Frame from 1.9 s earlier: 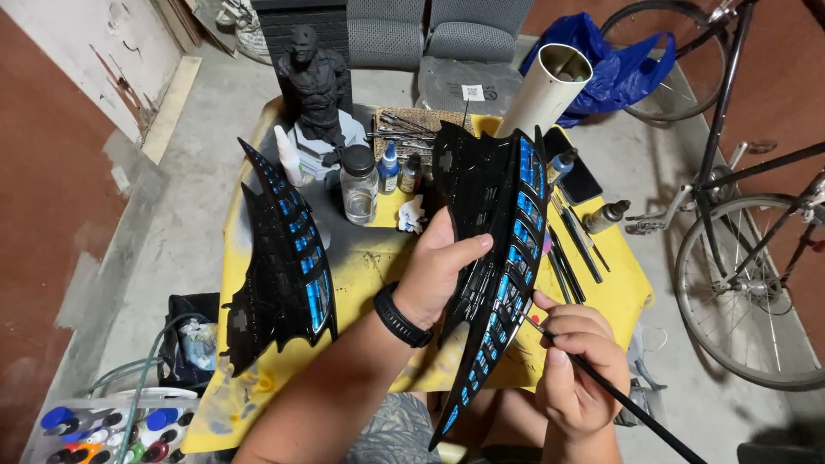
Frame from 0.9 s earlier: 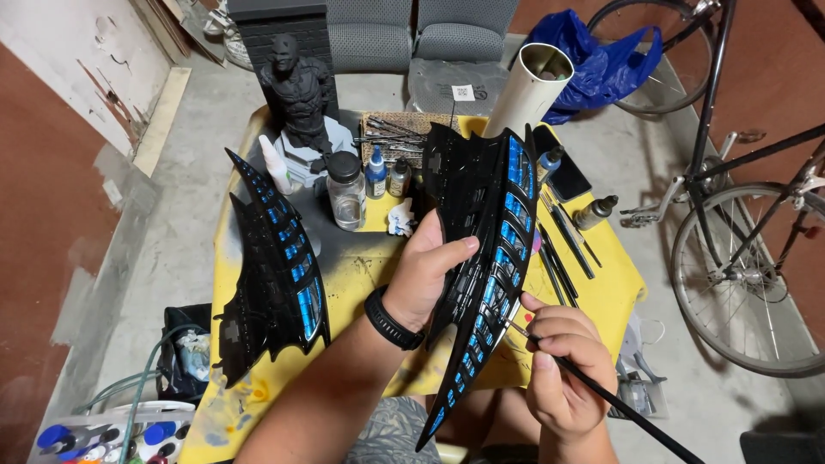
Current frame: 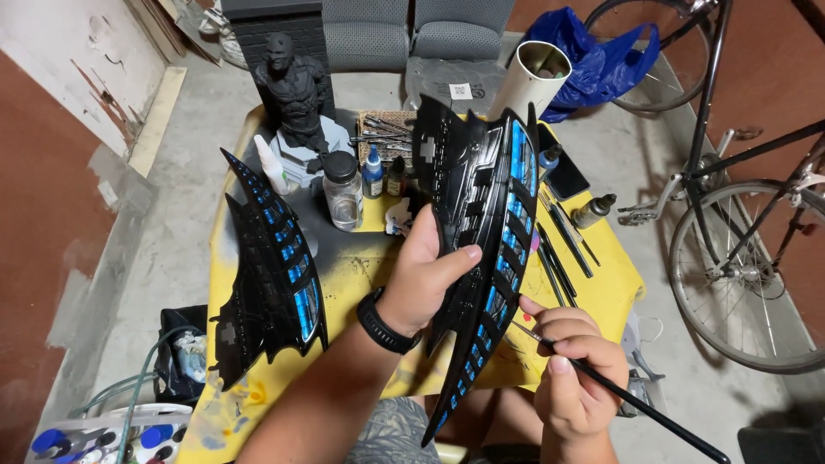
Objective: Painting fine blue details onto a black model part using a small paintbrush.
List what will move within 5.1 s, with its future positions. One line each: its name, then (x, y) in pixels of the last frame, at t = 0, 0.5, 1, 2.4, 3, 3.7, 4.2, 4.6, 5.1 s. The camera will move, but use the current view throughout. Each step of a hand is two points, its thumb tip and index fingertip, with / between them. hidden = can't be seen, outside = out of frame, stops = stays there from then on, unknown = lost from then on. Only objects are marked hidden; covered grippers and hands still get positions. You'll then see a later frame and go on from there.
black and blue model wing: (485, 242) (492, 220) (495, 221) stops
long black fine paintbrush: (619, 392) (601, 387) (596, 387) (595, 384) (592, 383) (596, 381) stops
left hand: (476, 244)/(470, 194) (486, 268)/(471, 234) (486, 272)/(468, 240) (487, 276)/(463, 250) (488, 277)/(461, 256) (489, 277)/(460, 259) (487, 277)/(465, 253) (489, 276)/(464, 253) (493, 276)/(459, 262)
right hand: (559, 358)/(559, 353) (548, 357)/(549, 353) (541, 353)/(540, 349) (541, 350)/(541, 346) (538, 350)/(537, 346) (543, 348)/(543, 343) stops

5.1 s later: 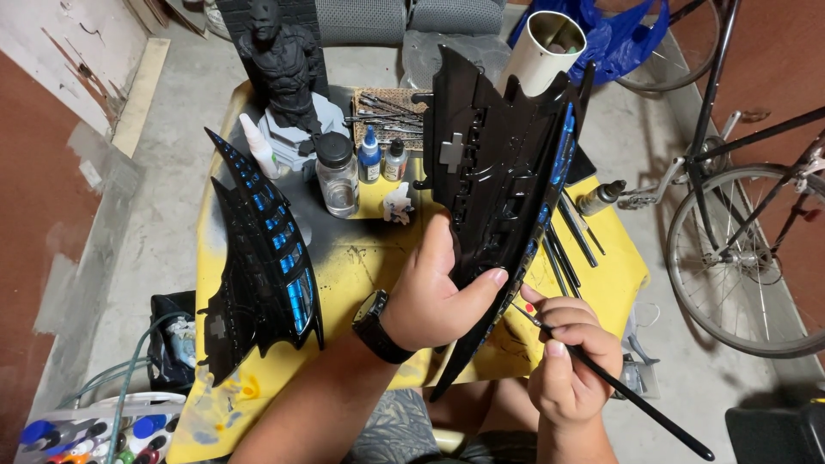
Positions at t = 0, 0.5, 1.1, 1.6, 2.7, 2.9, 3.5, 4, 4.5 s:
long black fine paintbrush: (611, 380) (604, 371) (601, 371) (603, 372) (610, 361) (607, 359) stops
right hand: (557, 342)/(557, 338) (552, 336)/(554, 332) (549, 335)/(551, 331) (550, 338)/(550, 333) (566, 323)/(569, 316) (565, 322)/(565, 313) (558, 317)/(562, 309) stops

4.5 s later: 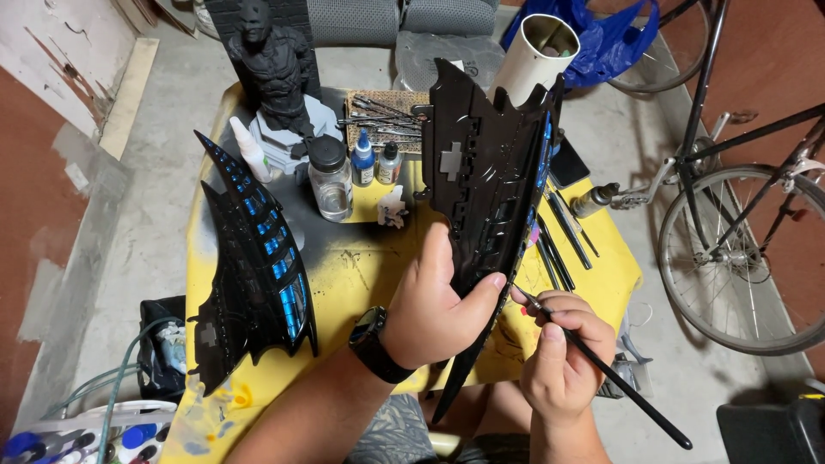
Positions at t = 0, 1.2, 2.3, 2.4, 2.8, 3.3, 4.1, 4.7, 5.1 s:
black and blue model wing: (492, 223) (478, 223) (494, 244) (492, 246) (481, 246) (474, 245) stops
long black fine paintbrush: (601, 365) (589, 257) (635, 440) (625, 444) (580, 427) (570, 428) stops
left hand: (495, 278)/(465, 257) (462, 258)/(445, 179) (473, 250)/(468, 176) (471, 252)/(468, 178) (471, 247)/(459, 186) stops
right hand: (555, 325)/(557, 320) (566, 247)/(562, 241) (562, 409)/(559, 403) (553, 409)/(550, 400) (538, 398)/(540, 390) (526, 390)/(530, 384) (521, 383)/(526, 377) (523, 383)/(526, 377) (528, 383)/(530, 379)

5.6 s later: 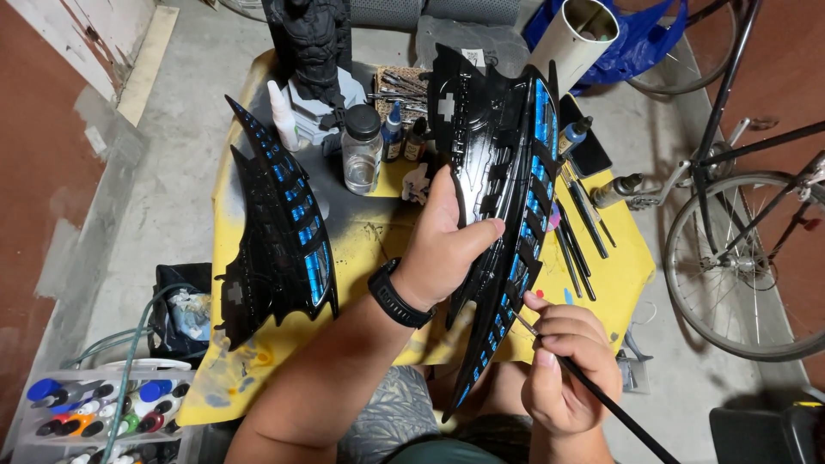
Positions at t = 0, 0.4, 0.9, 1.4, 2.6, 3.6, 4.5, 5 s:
black and blue model wing: (504, 215) (505, 214) (505, 215) (506, 214) (501, 220) (516, 236) stops
long black fine paintbrush: (597, 391) (597, 389) (600, 390) (605, 393) (615, 246) (660, 399) (634, 413) (637, 409)
left hand: (499, 217)/(489, 157) (498, 217)/(489, 154) (499, 216)/(489, 154) (499, 217)/(490, 155) (491, 215)/(482, 149) (499, 223)/(514, 173) stops
right hand: (546, 349)/(546, 346) (546, 348)/(547, 343) (547, 348)/(548, 345) (553, 352)/(551, 348) (582, 227)/(579, 224) (573, 362)/(571, 357) (547, 365)/(545, 358) (549, 362)/(546, 358)

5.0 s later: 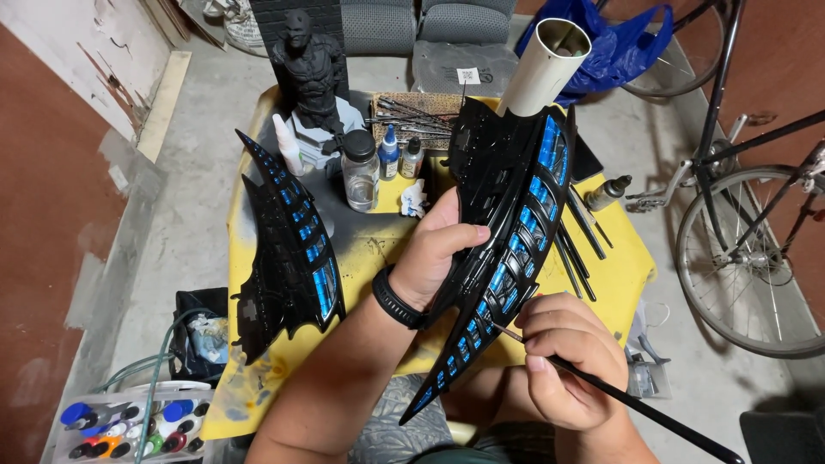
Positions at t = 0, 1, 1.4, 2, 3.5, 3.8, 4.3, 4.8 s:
black and blue model wing: (501, 240) (502, 239) (502, 239) (501, 239) (518, 232) (510, 240) (421, 279) (407, 290)
long black fine paintbrush: (616, 392) (616, 391) (618, 389) (618, 388) (689, 427) (761, 462) outside (643, 460)
left hand: (485, 230)/(499, 183) (486, 230)/(498, 183) (486, 230)/(499, 185) (486, 230)/(499, 182) (513, 244)/(498, 174) (525, 299)/(474, 208) (438, 320)/(415, 254) (415, 325)/(404, 273)
right hand: (534, 353)/(532, 350) (533, 353)/(531, 349) (535, 348)/(534, 345) (538, 352)/(534, 348) (639, 402)/(649, 392) (679, 419)/(689, 405) (621, 424)/(625, 408) (598, 431)/(598, 414)

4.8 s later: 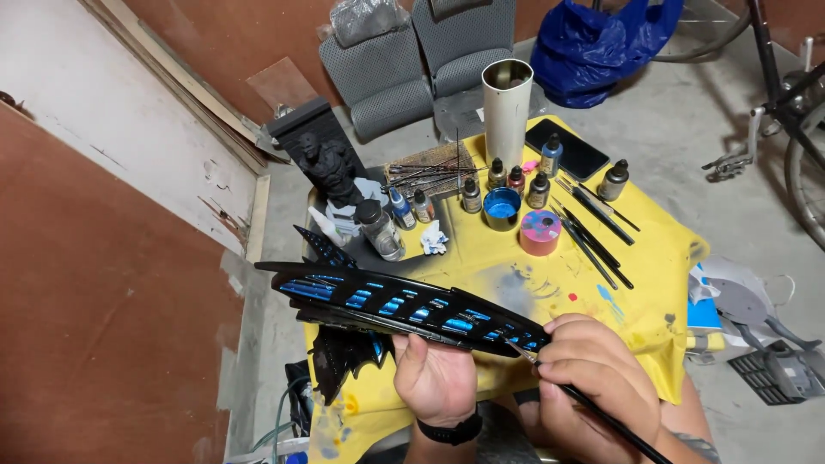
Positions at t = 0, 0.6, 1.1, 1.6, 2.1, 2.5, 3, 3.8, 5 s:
black and blue model wing: (402, 309) (401, 308) (401, 307) (399, 307) (399, 307) (399, 308) (400, 308) (383, 327) (380, 339)
long black fine paintbrush: (588, 403) (585, 402) (591, 401) (595, 399) (601, 400) (599, 397) (605, 397) (650, 403) (574, 400)
left hand: (413, 336)/(399, 297) (415, 335)/(398, 295) (417, 336)/(399, 295) (417, 335)/(400, 296) (418, 336)/(399, 293) (417, 335)/(397, 293) (418, 335)/(399, 292) (419, 347)/(393, 304) (415, 358)/(393, 321)
right hand: (544, 385)/(544, 372) (543, 379)/(541, 369) (547, 378)/(545, 364) (544, 377)/(542, 364) (550, 377)/(546, 364) (547, 377)/(545, 361) (551, 375)/(550, 361) (577, 383)/(586, 358) (548, 390)/(550, 371)

